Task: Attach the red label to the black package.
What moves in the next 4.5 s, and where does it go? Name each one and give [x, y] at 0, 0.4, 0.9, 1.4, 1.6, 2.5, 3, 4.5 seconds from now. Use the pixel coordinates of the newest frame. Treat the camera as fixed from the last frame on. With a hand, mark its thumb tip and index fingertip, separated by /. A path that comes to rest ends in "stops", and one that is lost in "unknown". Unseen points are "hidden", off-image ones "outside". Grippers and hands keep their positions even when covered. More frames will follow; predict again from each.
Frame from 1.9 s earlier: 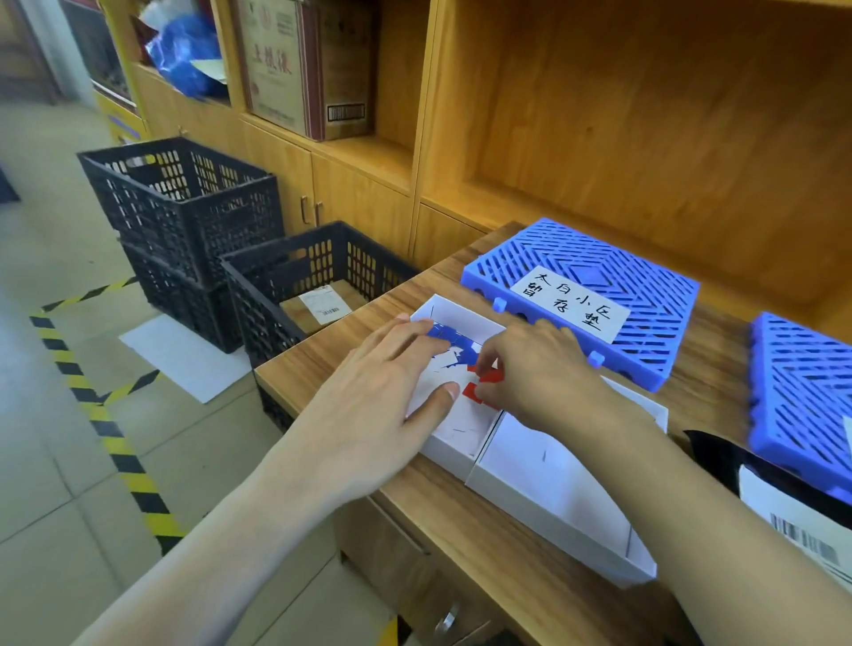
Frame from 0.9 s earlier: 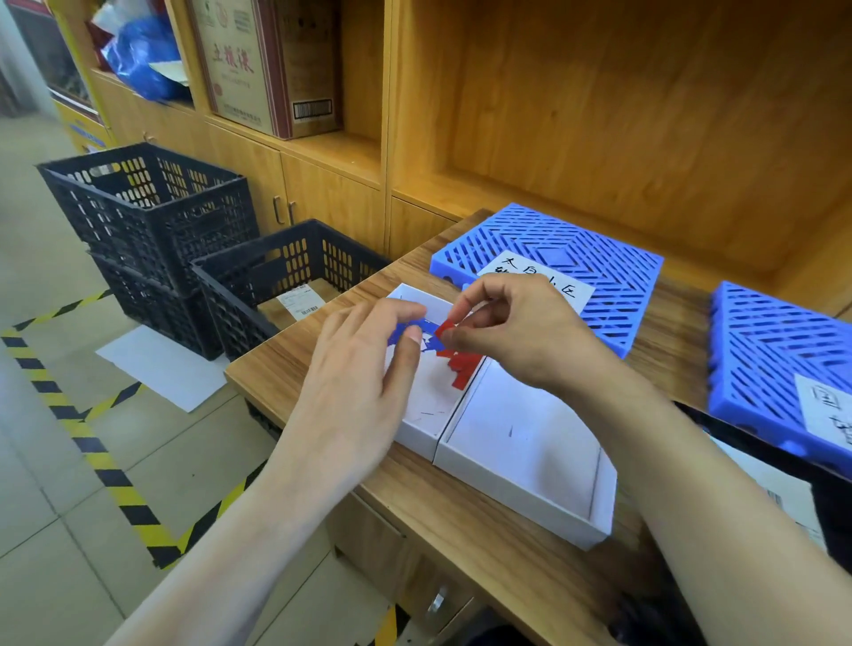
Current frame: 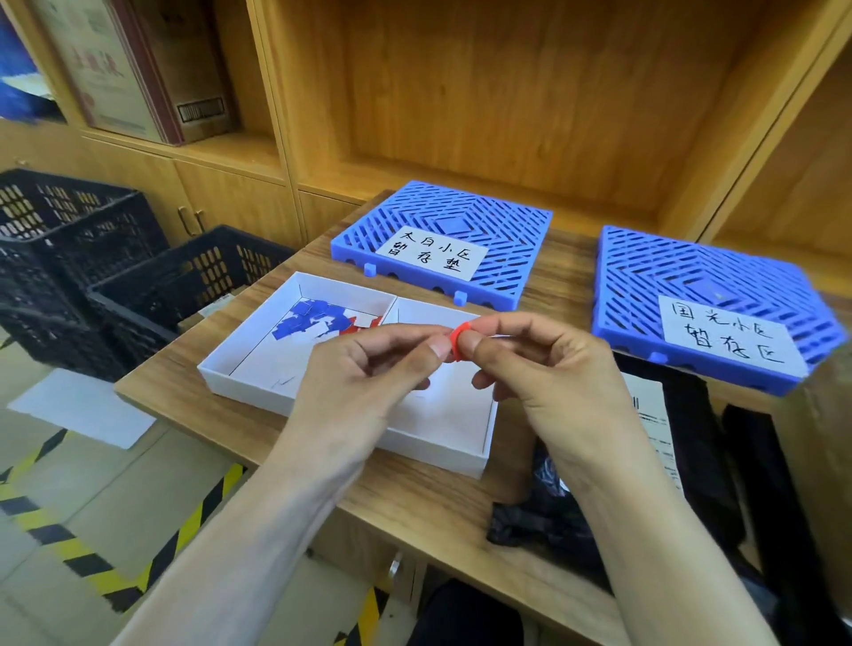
red label: [459, 341] [467, 348] [454, 346] [458, 348] [472, 345] [499, 341] [531, 374] [674, 580]
left hand: [444, 345]/[456, 337] [455, 359]/[465, 357] [443, 359]/[458, 361] [446, 355]/[461, 362] [454, 352]/[468, 355] [433, 357]/[438, 360] [521, 423]/[530, 389] [623, 542]/[640, 507]
right hand: [465, 337]/[467, 338] [475, 357]/[479, 350] [464, 355]/[460, 351] [466, 349]/[465, 341] [479, 342]/[491, 335] [512, 338]/[512, 351] [539, 370]/[538, 386] [690, 572]/[697, 584]

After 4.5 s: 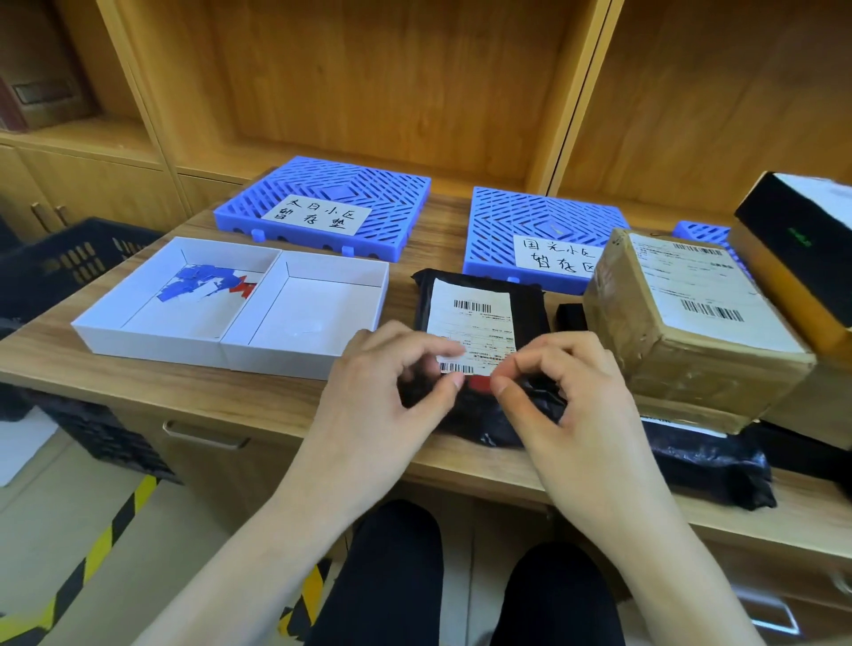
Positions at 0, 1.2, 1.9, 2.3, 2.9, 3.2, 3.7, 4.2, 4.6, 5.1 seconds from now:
red label: [479, 384] hidden [476, 418] [476, 418] [476, 418] [475, 392] [401, 253] [306, 189] [283, 184] [288, 178]
black plastic package: [477, 344] [475, 347] [481, 342] [472, 363] [472, 361] [476, 328] [413, 220] [326, 174] [299, 172] [308, 167]
left hand: [453, 376]/[462, 349] [455, 396]/[457, 376] [467, 367]/[465, 350] [453, 377]/[450, 337] [438, 379]/[456, 359] [438, 332]/[457, 317] [376, 216]/[392, 205] [287, 167]/[298, 159] [272, 167]/[279, 161] [277, 164]/[285, 157]
right hand: [497, 385]/[497, 387] [474, 404]/[506, 371] [538, 360]/[541, 328] [529, 370]/[547, 335] [535, 373]/[532, 349] [543, 331]/[539, 310] [462, 199]/[464, 194] [358, 143]/[348, 168] [325, 146]/[326, 175] [327, 148]/[324, 165]

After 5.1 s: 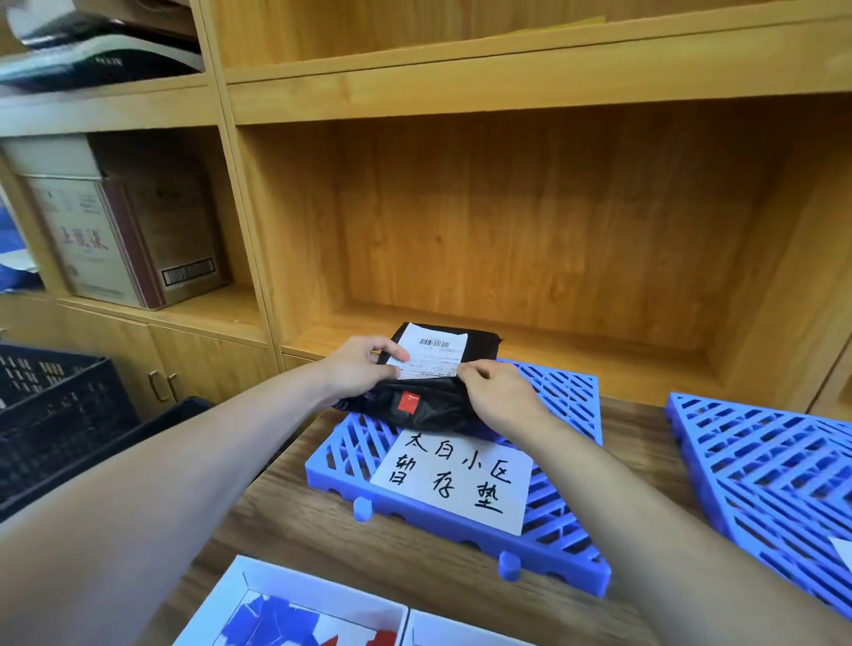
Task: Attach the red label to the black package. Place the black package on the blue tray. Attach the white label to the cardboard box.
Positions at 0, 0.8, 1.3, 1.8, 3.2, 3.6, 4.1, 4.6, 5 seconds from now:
left hand: [394, 375]/[404, 364] [435, 365]/[439, 355] [834, 560]/[851, 550] unknown
right hand: [466, 363]/[458, 379] [547, 371]/[542, 376] outside unknown

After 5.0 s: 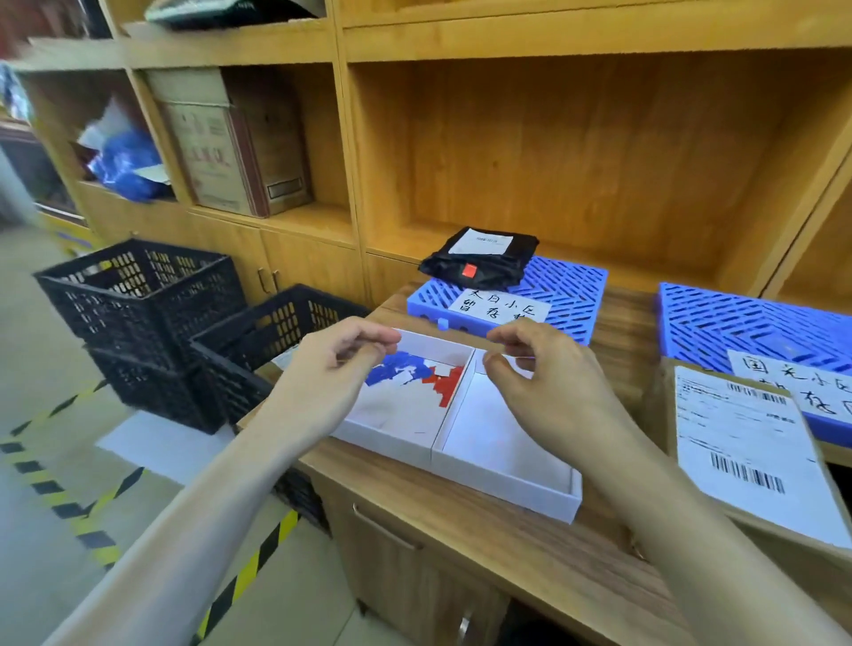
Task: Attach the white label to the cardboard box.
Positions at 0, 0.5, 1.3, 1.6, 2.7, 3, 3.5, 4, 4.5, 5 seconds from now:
small white label: hidden hidden hidden [361, 407] [467, 356] [474, 356] [470, 355] [464, 358] stops
left hand: [374, 341]/[402, 336] [327, 352]/[358, 341] [333, 363]/[362, 355] [336, 365]/[364, 355] [446, 357]/[465, 362] [460, 361]/[468, 361] stops
right hand: [490, 348]/[487, 333] [407, 387]/[396, 374] [360, 413]/[363, 414] [362, 402]/[360, 403] [472, 359]/[475, 357] [477, 358]/[479, 355] [476, 357]/[475, 358] [473, 360]/[466, 358] [481, 359]/[481, 354] [474, 370]/[475, 368]

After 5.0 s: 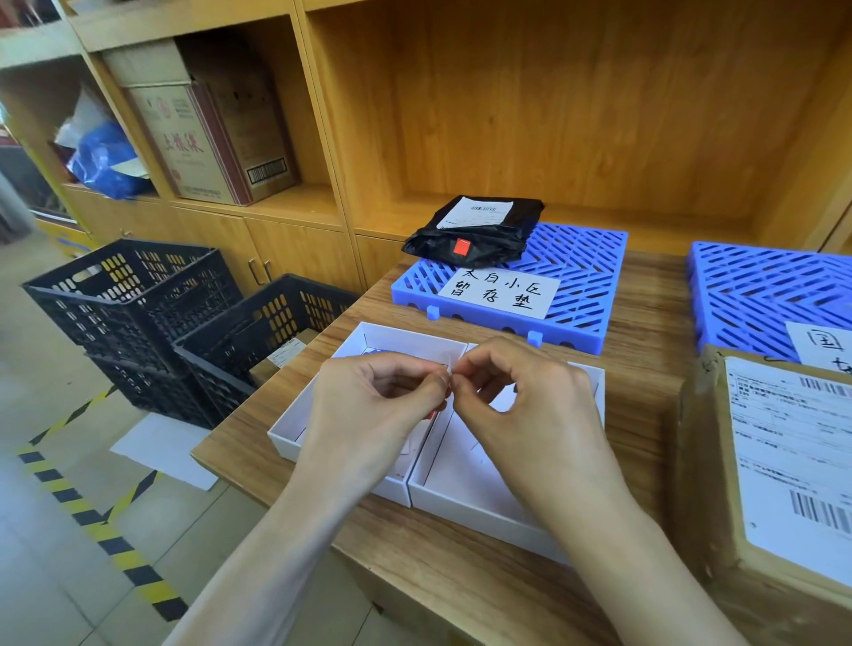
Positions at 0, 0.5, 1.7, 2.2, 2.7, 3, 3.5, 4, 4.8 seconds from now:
small white label: [449, 373] [482, 354] hidden outside outside outside [850, 636] [849, 631] outside
left hand: [439, 378]/[452, 375] [445, 394]/[453, 393] [613, 480]/[618, 511] outside [796, 596]/[840, 544] outside [848, 634]/outside outside [750, 508]/[725, 439]
right hand: [456, 383]/[457, 382] [495, 361]/[501, 367] [683, 511]/[685, 492] outside outside outside outside outside outside

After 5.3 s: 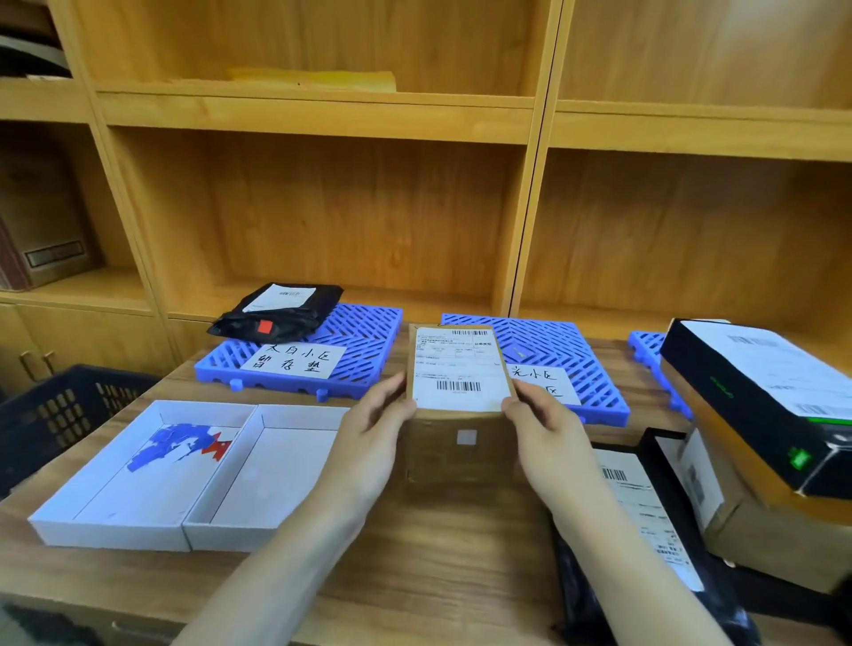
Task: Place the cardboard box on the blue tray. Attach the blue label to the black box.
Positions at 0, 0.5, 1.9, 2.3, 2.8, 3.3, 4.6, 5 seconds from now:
small white label: [466, 437] [493, 360] [476, 332] stops
taped brown cardboard box: [459, 400] [486, 337] [473, 314] stops
black box with green marks: [765, 393] [765, 393] [765, 393] [765, 393] [765, 393] [765, 393] [746, 369] [601, 351]
left hand: [416, 396]/[418, 370] [453, 336]/[451, 319] [444, 304]/[440, 296] [445, 303]/[441, 290] [479, 314]/[472, 292] [590, 303]/[583, 280] [813, 413]/[738, 357] [596, 400]/[606, 374]
right hand: [512, 394]/[501, 378] [528, 330]/[523, 327] [504, 306]/[506, 303] [512, 307]/[520, 298] [511, 298]/[512, 302] [668, 246]/[652, 270] [845, 372]/[834, 403] [662, 359]/[664, 384]

